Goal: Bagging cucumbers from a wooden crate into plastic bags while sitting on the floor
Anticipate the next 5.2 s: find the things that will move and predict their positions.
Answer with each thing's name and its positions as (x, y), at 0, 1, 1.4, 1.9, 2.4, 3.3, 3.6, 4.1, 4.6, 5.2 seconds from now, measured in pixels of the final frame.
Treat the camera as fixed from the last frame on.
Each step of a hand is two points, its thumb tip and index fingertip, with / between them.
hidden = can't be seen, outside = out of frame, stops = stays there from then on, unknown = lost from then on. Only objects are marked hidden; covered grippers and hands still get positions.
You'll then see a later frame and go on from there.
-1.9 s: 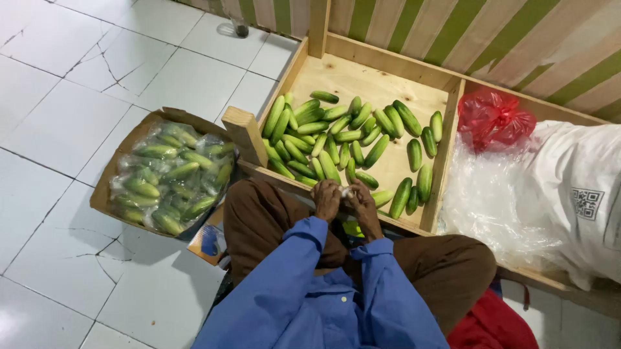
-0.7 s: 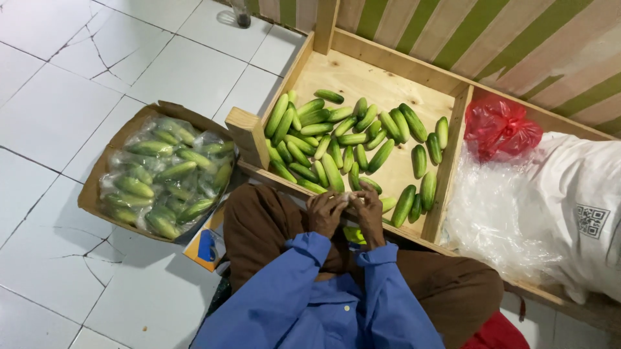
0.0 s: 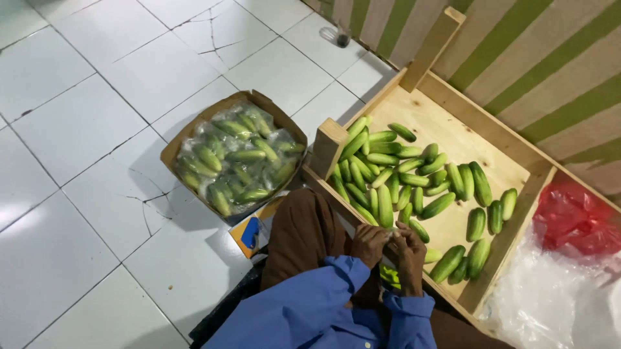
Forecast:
cucumber wrapped in clear plastic: (390, 244) (277, 159) (271, 139) (269, 135) (269, 138) stops
small dark green cucumber: (418, 230) (418, 230) (418, 230) (418, 230) (418, 230) (418, 230) (418, 230) (418, 230) (418, 230) (432, 225)
left hand: (390, 236)/(389, 235) (260, 149)/(259, 153) (252, 134)/(256, 135) (250, 127)/(251, 131) (249, 138)/(251, 136) (293, 164)/(295, 161) (327, 187)/(333, 182) (403, 227)/(409, 226) (402, 232)/(414, 223) (406, 239)/(411, 210)
right hand: (396, 230)/(395, 235) (281, 181)/(297, 161) (279, 179)/(284, 149) (274, 172)/(277, 148) (273, 172)/(274, 151) (297, 172)/(299, 168) (328, 202)/(332, 194) (394, 234)/(404, 223) (403, 234)/(416, 222) (411, 216)/(429, 202)

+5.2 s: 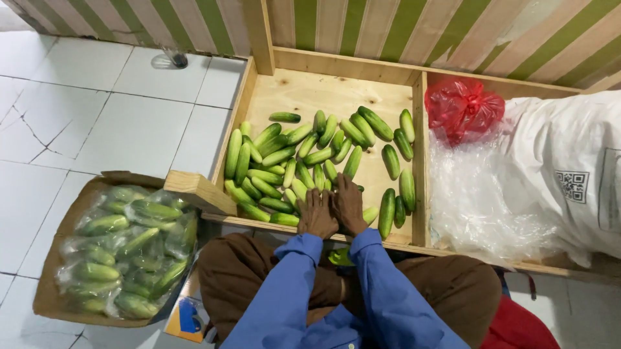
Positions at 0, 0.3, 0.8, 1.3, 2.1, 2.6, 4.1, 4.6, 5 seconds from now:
yellow-green cloth: (341, 257) (341, 257) (341, 257) (341, 257) (341, 257) (346, 260) (367, 252) (342, 274) (378, 263)
pale-tipped green cucumber: hidden hidden hidden hidden (326, 207) (323, 193) (344, 262) (336, 247) (362, 263)
small dark green cucumber: (355, 188) hidden hidden hidden (357, 206) stops
left hand: (335, 221)/(325, 192) (339, 221)/(325, 190) (334, 215)/(325, 182) (335, 213)/(329, 181) (338, 214)/(335, 195) (329, 201)/(317, 186) (339, 246)/(342, 240) (324, 240)/(331, 233) (351, 256)/(355, 247)
right hand: (332, 194)/(338, 173) (328, 182)/(331, 158) (327, 164)/(321, 152) (342, 192)/(330, 180) (352, 265)/(343, 249) (350, 263)/(348, 258) (368, 252)/(369, 247) (342, 277)/(339, 266) (384, 241)/(385, 231)

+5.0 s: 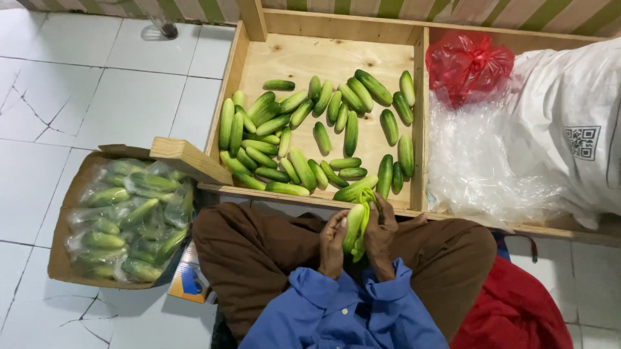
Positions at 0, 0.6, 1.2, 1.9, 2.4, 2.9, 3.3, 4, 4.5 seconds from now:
yellow-green cloth: (363, 221) (347, 258) (340, 225) (352, 218) stops
pale-tipped green cucumber: (353, 226) (335, 211) (319, 196) (409, 183) (432, 182) (422, 183) (360, 176) (343, 193) (382, 178)
clear plastic bag: hidden hidden hidden hidden (491, 164) (432, 141) (377, 167) (378, 211) (391, 216)
left hand: (343, 219)/(347, 211) (323, 204)/(336, 201) (310, 181)/(320, 184) (415, 184)/(410, 182) (436, 180)/(434, 163) (421, 155)/(431, 170) (358, 152)/(359, 151) (362, 182)/(371, 189) (379, 184)/(387, 184)
right hand: (374, 203)/(376, 193) (342, 219)/(333, 227) (343, 232)/(343, 226) (467, 186)/(468, 164) (482, 171)/(481, 166) (455, 173)/(445, 172) (417, 197)/(410, 191) (369, 199)/(367, 185) (384, 183)/(386, 171)

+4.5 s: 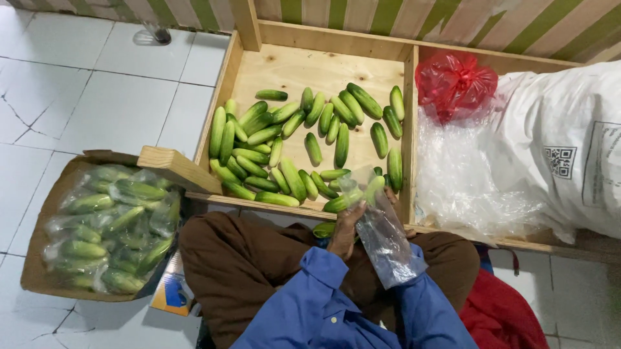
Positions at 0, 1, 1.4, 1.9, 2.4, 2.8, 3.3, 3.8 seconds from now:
pale-tipped green cucumber: (374, 191) (372, 203) (370, 203) (363, 206) (362, 206) (359, 209) (361, 212) (345, 227)
clear plastic bag: (381, 230) (338, 194) (326, 192) (313, 191) (317, 191) (314, 194) (309, 194) (305, 190)
left hand: (371, 199)/(379, 199) (317, 196)/(319, 170) (349, 219)/(317, 202) (325, 222)/(312, 202) (335, 219)/(334, 207) (328, 216)/(327, 209) (326, 221)/(327, 218) (318, 211)/(322, 203)
right hand: (375, 196)/(377, 184) (355, 201)/(359, 195) (354, 200)/(360, 196) (347, 207)/(350, 204) (342, 215)/(348, 198) (337, 202)/(349, 200) (345, 211)/(348, 210) (346, 236)/(345, 212)

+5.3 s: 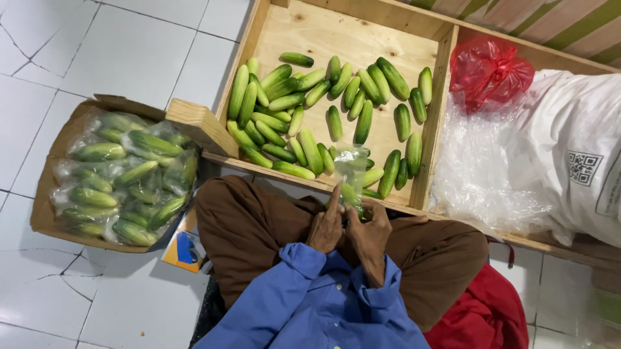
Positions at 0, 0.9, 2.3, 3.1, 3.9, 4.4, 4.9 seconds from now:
pale-tipped green cucumber: (351, 200) (350, 209) (365, 197) (358, 197) (352, 205) (353, 220) (357, 205)
clear plastic bag: (350, 176) (352, 185) (368, 192) (360, 194) (353, 200) (354, 216) (359, 202)
left hand: (344, 221)/(337, 186) (338, 208)/(342, 201) (340, 181)/(349, 182) (354, 197)/(349, 186) (352, 193)/(353, 177) (369, 201)/(359, 184) (373, 197)/(367, 187)
right hand: (347, 207)/(361, 204) (369, 214)/(370, 203) (397, 187)/(394, 181) (379, 193)/(382, 186) (375, 208)/(370, 189) (367, 200)/(374, 193) (368, 202)/(374, 194)

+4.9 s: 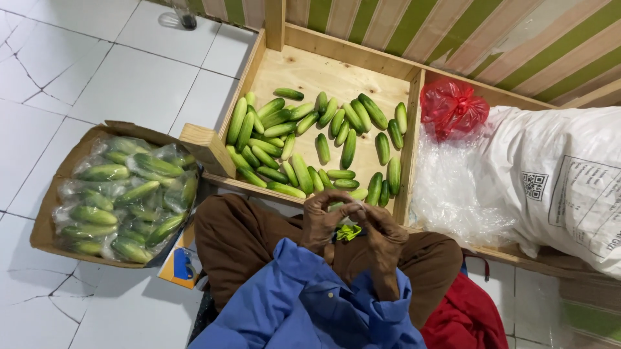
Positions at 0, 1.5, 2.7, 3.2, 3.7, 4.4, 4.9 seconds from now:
pale-tipped green cucumber: (347, 216) (331, 225) (318, 194) (339, 190) (323, 205) (329, 204) (326, 209)
clear plastic bag: (349, 213) (332, 221) (319, 197) (336, 192) (322, 203) (330, 200) (326, 205)
left hand: (361, 209)/(356, 201) (346, 207)/(349, 199) (325, 208)/(323, 202) (326, 196)/(329, 194) (321, 198)/(323, 194) (334, 194)/(329, 184) (325, 194)/(325, 191)
right hand: (357, 213)/(362, 205) (353, 208)/(356, 203) (331, 224)/(329, 221) (332, 199)/(328, 194) (328, 191)/(333, 191) (330, 192)/(328, 196) (322, 207)/(323, 195)

